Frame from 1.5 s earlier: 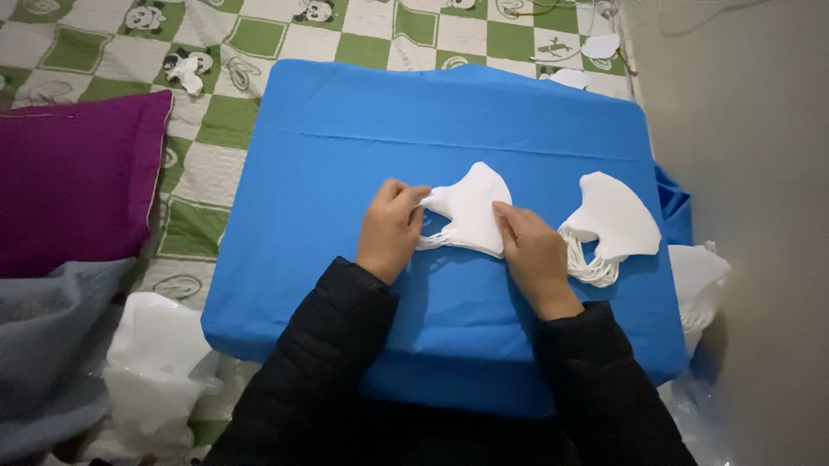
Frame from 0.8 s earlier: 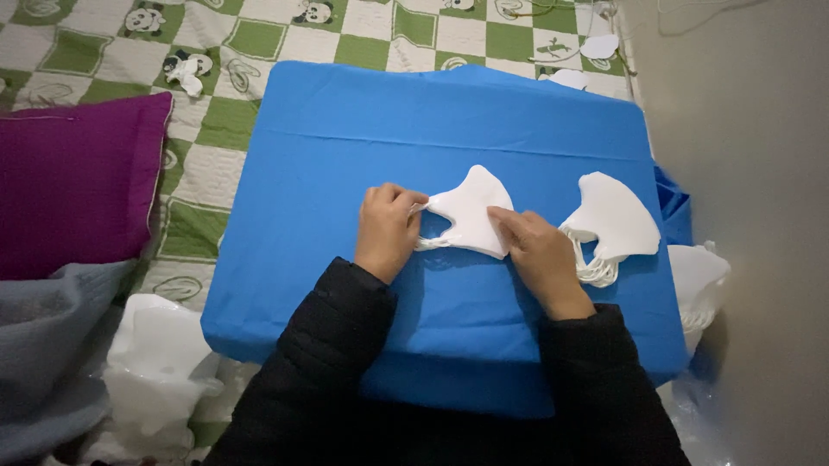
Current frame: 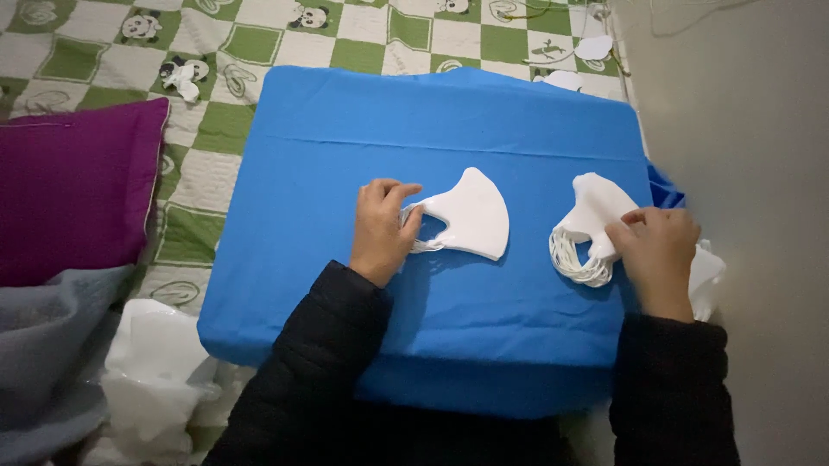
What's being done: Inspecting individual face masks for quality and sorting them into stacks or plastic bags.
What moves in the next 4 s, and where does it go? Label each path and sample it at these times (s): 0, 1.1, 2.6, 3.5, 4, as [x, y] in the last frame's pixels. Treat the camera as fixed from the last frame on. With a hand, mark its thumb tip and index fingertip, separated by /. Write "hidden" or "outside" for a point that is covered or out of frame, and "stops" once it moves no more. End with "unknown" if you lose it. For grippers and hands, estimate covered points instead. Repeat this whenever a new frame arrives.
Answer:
white folded face mask: [604, 215] [477, 207] [467, 203] [467, 203] hidden
white folded face mask: hidden [607, 218] [605, 215] [510, 211] [482, 202]
left hand: [419, 205]/[418, 187] [419, 208]/[424, 179] [416, 207]/[415, 190] [467, 263]/[464, 189] [417, 203]/[422, 180]
right hand: [612, 223]/[627, 224] [505, 212]/[497, 197] [606, 221]/[635, 211] [518, 235]/[541, 186] [513, 223]/[508, 203]

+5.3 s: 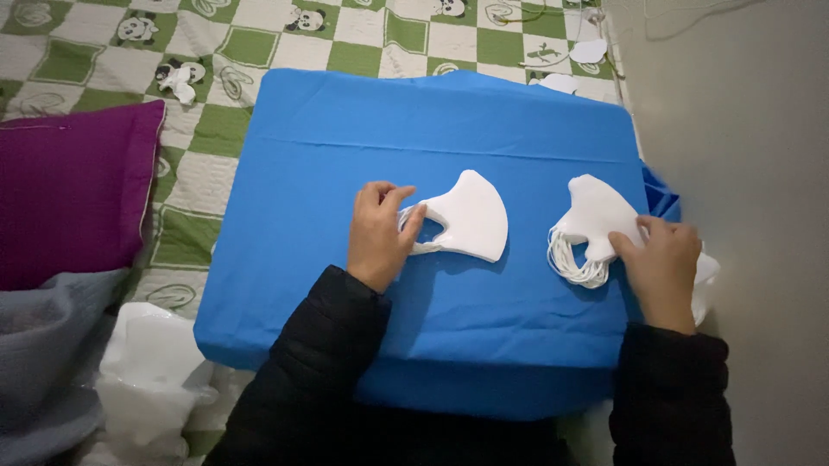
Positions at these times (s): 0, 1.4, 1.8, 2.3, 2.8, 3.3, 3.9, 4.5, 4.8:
white folded face mask: [602, 219] [476, 209] [472, 214] [471, 214] [473, 215] [473, 215] hidden hidden hidden
white folded face mask: hidden [604, 219] [604, 219] [604, 219] [602, 217] [602, 215] [477, 212] stops
left hand: [421, 206]/[410, 187] [418, 204]/[421, 177] [413, 209]/[418, 191] [407, 219]/[414, 205] [414, 207]/[408, 184] [422, 208]/[419, 185] [443, 221]/[446, 187] [416, 203]/[414, 178] [417, 216]/[416, 193]
right hand: [612, 230]/[643, 220] [504, 227]/[499, 202] [494, 227]/[493, 205] [493, 235]/[495, 212] [603, 230]/[633, 218] [600, 231]/[620, 230] [490, 239]/[523, 186] [504, 221]/[503, 200] [497, 220]/[496, 202]

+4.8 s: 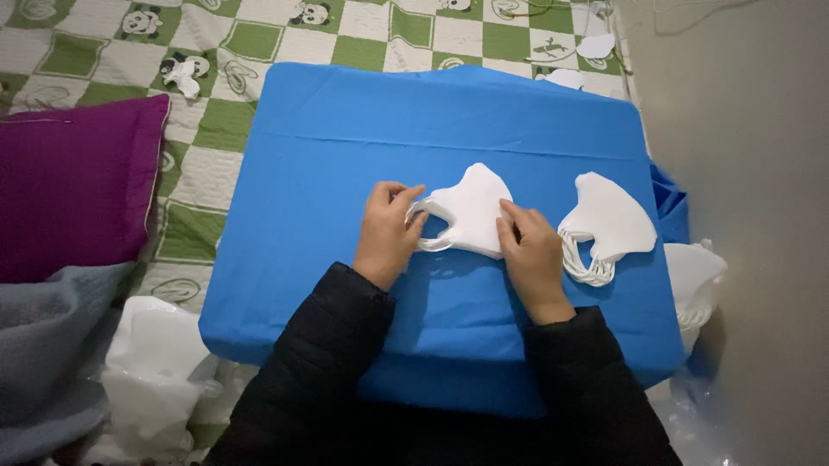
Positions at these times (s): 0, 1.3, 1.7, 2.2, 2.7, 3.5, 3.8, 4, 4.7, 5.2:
white folded face mask: [610, 216] [606, 213] [576, 210] [494, 198] [479, 207] [481, 211] [481, 211] [481, 211] hidden hidden
white folded face mask: hidden hidden hidden [612, 216] [612, 216] [607, 213] [606, 210] [606, 208] [492, 184] [479, 207]
left hand: [421, 212]/[420, 188] [431, 201]/[422, 182] [454, 218]/[447, 189] [426, 200]/[414, 159] [417, 208]/[425, 187] [426, 211]/[425, 186] [425, 209]/[425, 187] [426, 210]/[427, 188] [457, 225]/[445, 174] [425, 207]/[431, 186]
right hand: [502, 217]/[501, 199] [612, 224]/[630, 228] [580, 238]/[601, 186] [526, 219]/[516, 189] [504, 220]/[499, 198] [614, 228]/[643, 198] [612, 218]/[638, 217] [612, 223]/[634, 216] [541, 219]/[532, 188] [512, 223]/[508, 203]

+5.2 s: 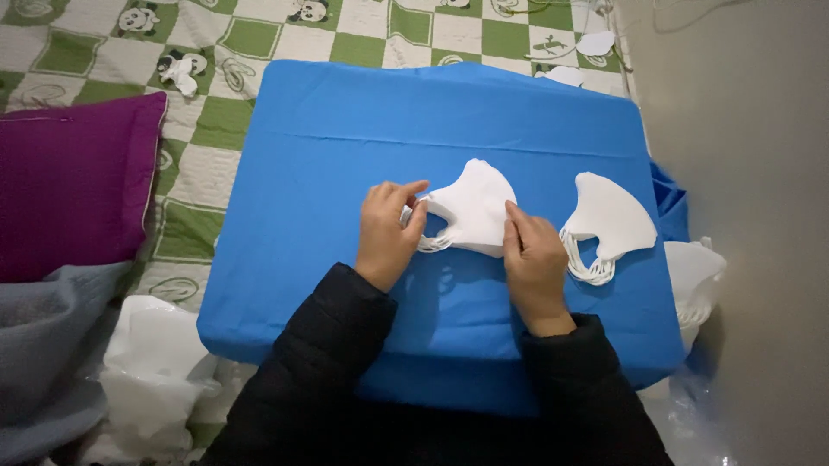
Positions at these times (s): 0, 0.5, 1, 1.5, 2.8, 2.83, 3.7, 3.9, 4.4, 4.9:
white folded face mask: [611, 216] [611, 216] [611, 216] [608, 215] [496, 191] [494, 193] [481, 209] [481, 209] [481, 209] hidden
white folded face mask: hidden hidden hidden hidden [614, 213] [614, 213] [614, 213] [614, 213] [607, 212] [520, 198]
left hand: [423, 206]/[429, 185] [407, 216]/[421, 194] [416, 217]/[424, 195] [410, 210]/[422, 189] [435, 210]/[426, 165] [431, 207]/[424, 165] [428, 209]/[419, 184] [428, 204]/[417, 178] [433, 207]/[427, 180] [465, 243]/[442, 165]
right hand: [510, 222]/[506, 201] [506, 229]/[503, 207] [508, 232]/[505, 208] [612, 221]/[645, 198] [527, 215]/[516, 182] [523, 214]/[513, 184] [577, 216]/[589, 196] [618, 229]/[649, 204] [616, 230]/[630, 217] [562, 227]/[549, 192]

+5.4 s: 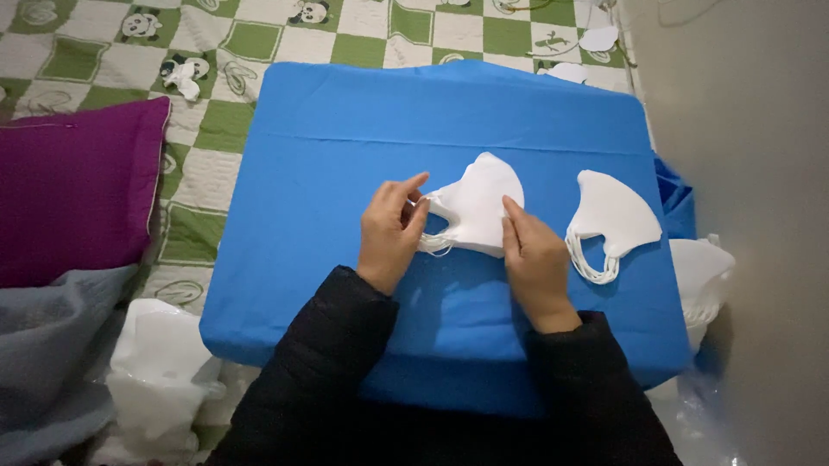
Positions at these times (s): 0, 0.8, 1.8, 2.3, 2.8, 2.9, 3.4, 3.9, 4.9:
white folded face mask: [615, 214] [615, 214] [610, 209] [499, 197] [485, 199] [485, 203] stops
left hand: [425, 203]/[427, 175] [429, 213]/[427, 188] [439, 209]/[434, 183] [461, 236]/[436, 159] [429, 201]/[415, 159] [426, 202]/[415, 163] [420, 219]/[426, 188] [428, 204]/[420, 175] [431, 207]/[426, 176]
right hand: [506, 219]/[503, 195] [568, 216]/[573, 193] [646, 209]/[655, 176] [555, 214]/[555, 186] [528, 223]/[522, 195] [526, 223]/[521, 194] [516, 228]/[506, 204] [629, 217]/[665, 196] [632, 216]/[648, 187]

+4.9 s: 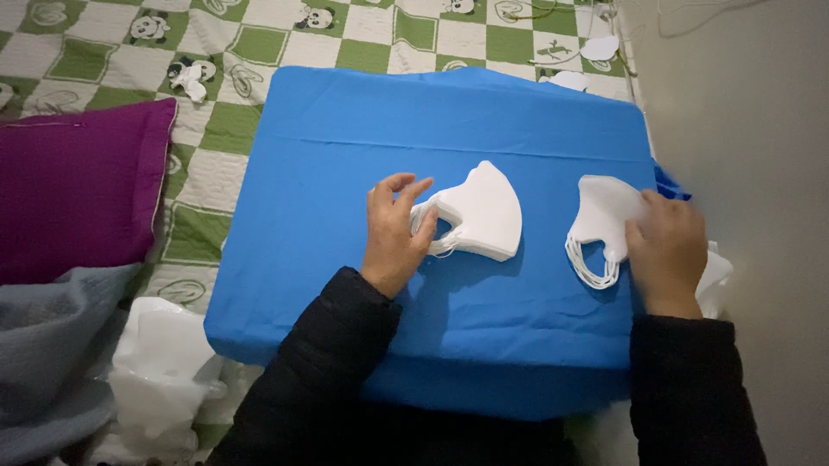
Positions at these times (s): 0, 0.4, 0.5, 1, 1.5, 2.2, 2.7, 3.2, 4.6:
white folded face mask: [610, 215] [611, 214] [596, 208] [493, 198] [480, 208] [486, 211] [486, 211] hidden hidden
white folded face mask: hidden hidden [614, 224] [614, 224] [614, 224] [608, 217] [595, 216] [491, 202] [485, 211]
left hand: [433, 210]/[429, 180] [441, 211]/[436, 180] [461, 220]/[445, 171] [435, 202]/[435, 173] [424, 226]/[432, 195] [434, 211]/[428, 182] [458, 222]/[450, 186] [439, 211]/[432, 170] [428, 220]/[425, 188]
right hand: [630, 222]/[646, 193] [648, 213]/[655, 209] [640, 214]/[641, 206] [535, 211]/[543, 174] [508, 218]/[496, 204] [615, 221]/[635, 206] [630, 219]/[643, 212] [533, 205]/[540, 170] [598, 217]/[609, 191]

